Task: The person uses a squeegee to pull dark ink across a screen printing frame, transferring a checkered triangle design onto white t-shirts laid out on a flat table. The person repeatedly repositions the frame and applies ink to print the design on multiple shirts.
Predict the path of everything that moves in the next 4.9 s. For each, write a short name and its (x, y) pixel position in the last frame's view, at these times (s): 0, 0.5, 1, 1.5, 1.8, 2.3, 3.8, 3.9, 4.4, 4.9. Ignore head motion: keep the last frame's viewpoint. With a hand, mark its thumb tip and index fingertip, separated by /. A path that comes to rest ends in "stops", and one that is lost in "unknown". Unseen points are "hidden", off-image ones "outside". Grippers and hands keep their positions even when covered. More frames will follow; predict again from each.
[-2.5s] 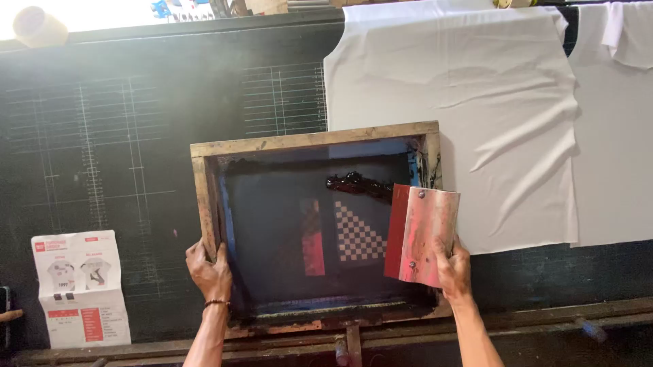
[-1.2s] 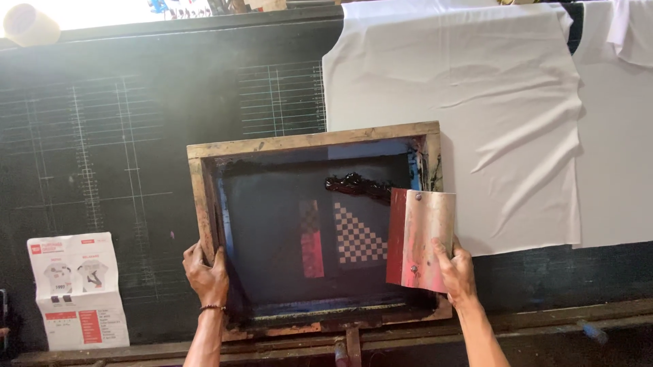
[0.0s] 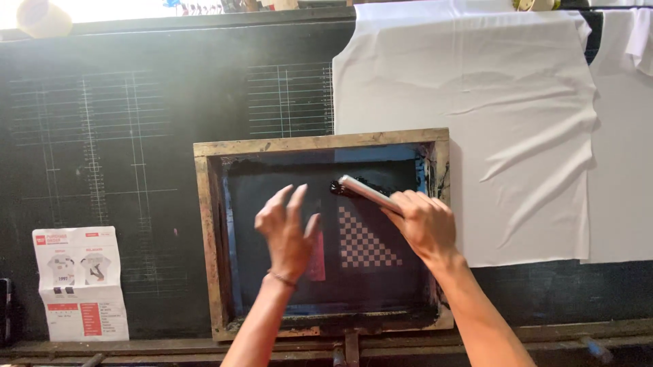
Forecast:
metal squeegee with red blade: (375, 197) (367, 197) (369, 251) (371, 316) (372, 263) (365, 215) (369, 221) (371, 236) (377, 307) (382, 205)
left hand: (315, 215)/(303, 186) (339, 199)/(337, 189) (336, 259)/(342, 247) (341, 325)/(344, 317) (338, 271)/(341, 264) (332, 228)/(333, 215) (337, 235)/(339, 221) (339, 252)/(341, 236) (348, 313)/(348, 308) (349, 209)/(350, 203)
right hand: (384, 210)/(394, 210) (385, 207)/(399, 205) (396, 252)/(401, 246) (384, 336)/(398, 313) (404, 255)/(407, 262) (381, 220)/(395, 221) (392, 221)/(400, 223) (390, 238)/(400, 237) (409, 307)/(401, 304) (399, 207)/(413, 206)

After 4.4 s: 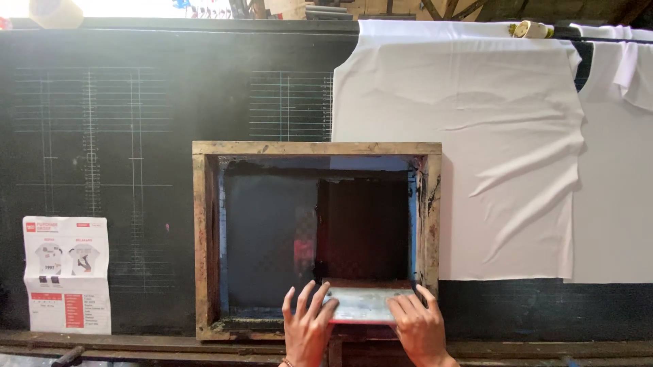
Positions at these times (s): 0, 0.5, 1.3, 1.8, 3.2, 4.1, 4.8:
metal squeegee with red blade: (365, 303) (380, 200) (376, 267) (381, 320) (394, 202) (393, 321) (393, 347)
left hand: (336, 307)/(337, 302) (344, 205)/(345, 199) (337, 281)/(343, 269) (341, 323)/(345, 315) (352, 210)/(353, 202) (344, 320)/(350, 317) (324, 334)/(317, 313)
right hand: (397, 305)/(388, 302) (392, 204)/(405, 205) (400, 275)/(395, 272) (399, 321)/(398, 314) (402, 212)/(413, 210) (413, 319)/(406, 311) outside/(405, 335)

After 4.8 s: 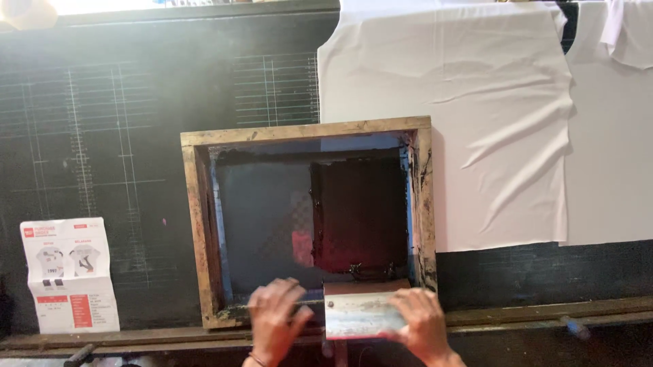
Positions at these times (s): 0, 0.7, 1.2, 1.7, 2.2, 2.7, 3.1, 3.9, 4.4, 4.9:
wooden screen printing frame: (312, 223) (316, 221) (314, 222) (313, 223) (312, 222) (309, 224) (306, 224) (317, 212) (321, 196) (338, 199)
metal squeegee with red blade: (367, 311) (388, 301) stops
left hand: (311, 308)/(302, 289) (222, 266)/(204, 258) (217, 268)/(199, 260) (216, 268)/(197, 262) (214, 268)/(193, 262) (208, 274)/(188, 267) (203, 277)/(184, 269) (212, 268)/(193, 257) (214, 260)/(196, 251) (226, 252)/(208, 239)
right hand: (379, 336)/(389, 303) (425, 250)/(440, 239) (425, 249)/(440, 238) (425, 249)/(441, 238) (425, 247)/(439, 236) (423, 248)/(437, 237) (420, 249)/(434, 237) (441, 238)/(459, 224) (449, 222)/(462, 207) (456, 231)/(475, 219)

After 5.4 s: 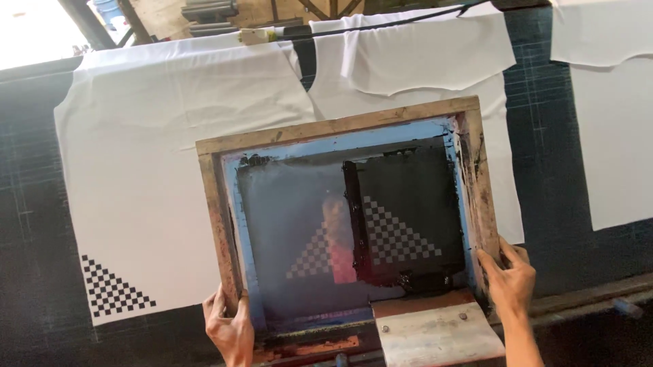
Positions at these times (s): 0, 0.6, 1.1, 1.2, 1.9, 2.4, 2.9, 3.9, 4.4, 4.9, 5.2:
wooden screen printing frame: (354, 229) (398, 217) (447, 223) (449, 219) (455, 220) (452, 217) (454, 223) (469, 231) stops
white t-shirt panel: (186, 175) (186, 175) (186, 175) (186, 175) (186, 175) (186, 175) (186, 175) (186, 175) (159, 175) (149, 180) (150, 182)
left hand: (242, 293)/(223, 280) (300, 279)/(279, 264) (358, 282)/(338, 270) (361, 279)/(340, 267) (367, 280)/(349, 267) (370, 278)/(351, 268) (370, 281)/(350, 267) (326, 282)/(322, 284) (295, 274)/(286, 278) (271, 286)/(261, 293) (230, 290)/(223, 301)
right hand: (481, 252)/(496, 235) (537, 238)/(550, 222) (582, 238)/(595, 227) (583, 237)/(596, 224) (586, 245)/(598, 231) (593, 238)/(604, 222) (589, 245)/(602, 231) (503, 222)/(499, 220) (364, 225)/(339, 233) (318, 210)/(288, 219) (292, 203)/(258, 215)

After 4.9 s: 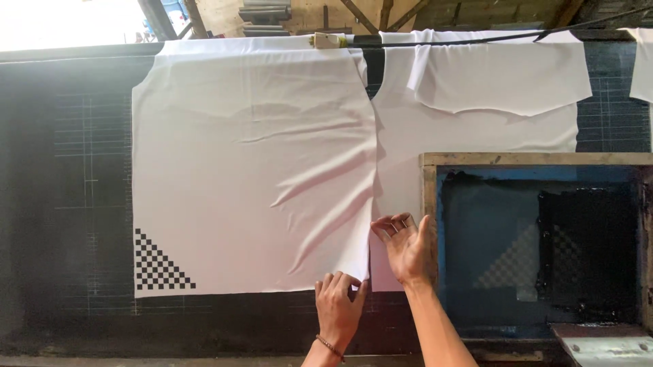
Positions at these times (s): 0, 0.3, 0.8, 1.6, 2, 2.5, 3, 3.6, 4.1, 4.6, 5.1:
wooden screen printing frame: (551, 258) (551, 258) (551, 258) (529, 259) (512, 255) (515, 248) (408, 240) (366, 243) (361, 244) (360, 246) (365, 248)
white t-shirt panel: (253, 166) (253, 168) (240, 171) (219, 164) stops
left hand: (366, 283)/(357, 288) (335, 282)/(328, 291) (280, 294)/(274, 301) (432, 298)/(422, 276) (429, 293)/(409, 277) (429, 294)/(409, 275) (309, 284)/(289, 267) (267, 290)/(250, 275) (261, 295)/(244, 282) (258, 297)/(241, 282) (347, 349)/(323, 306)
right hand: (429, 216)/(395, 221) (412, 207)/(374, 214) (257, 227)/(277, 235) (607, 264)/(607, 259) outside outside (537, 284)/(550, 272) (485, 290)/(502, 279) (481, 292)/(497, 280) (478, 297)/(494, 284) outside/(455, 341)

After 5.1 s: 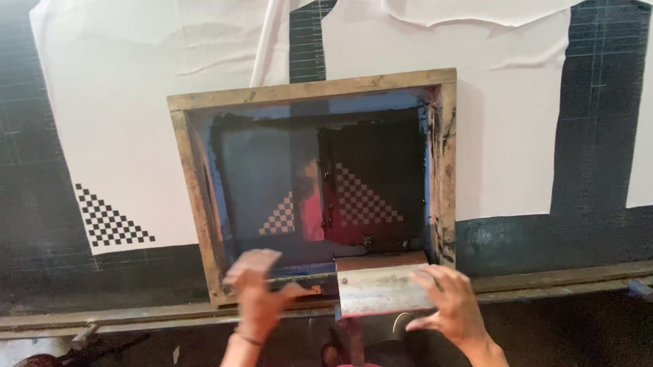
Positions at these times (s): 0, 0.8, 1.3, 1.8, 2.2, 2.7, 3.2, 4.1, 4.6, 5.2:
metal squeegee with red blade: (384, 285) (381, 264) (377, 269) (368, 175) (372, 250) (374, 160) (375, 240) (372, 188) (374, 251) (374, 150)
left hand: (306, 289)/(280, 252) (347, 274)/(353, 270) (335, 287)/(344, 274) (325, 188)/(330, 179) (334, 260)/(340, 256) (333, 171)/(335, 163) (326, 255)/(344, 240) (326, 203)/(337, 192) (329, 267)/(342, 252) (331, 166)/(336, 153)
right hand: (406, 327)/(412, 274) (421, 261)/(417, 255) (420, 269)/(409, 262) (407, 175)/(402, 176) (416, 251)/(405, 246) (419, 156)/(410, 158) (416, 239)/(409, 231) (415, 187)/(407, 188) (421, 251)/(407, 248) (418, 146)/(412, 149)

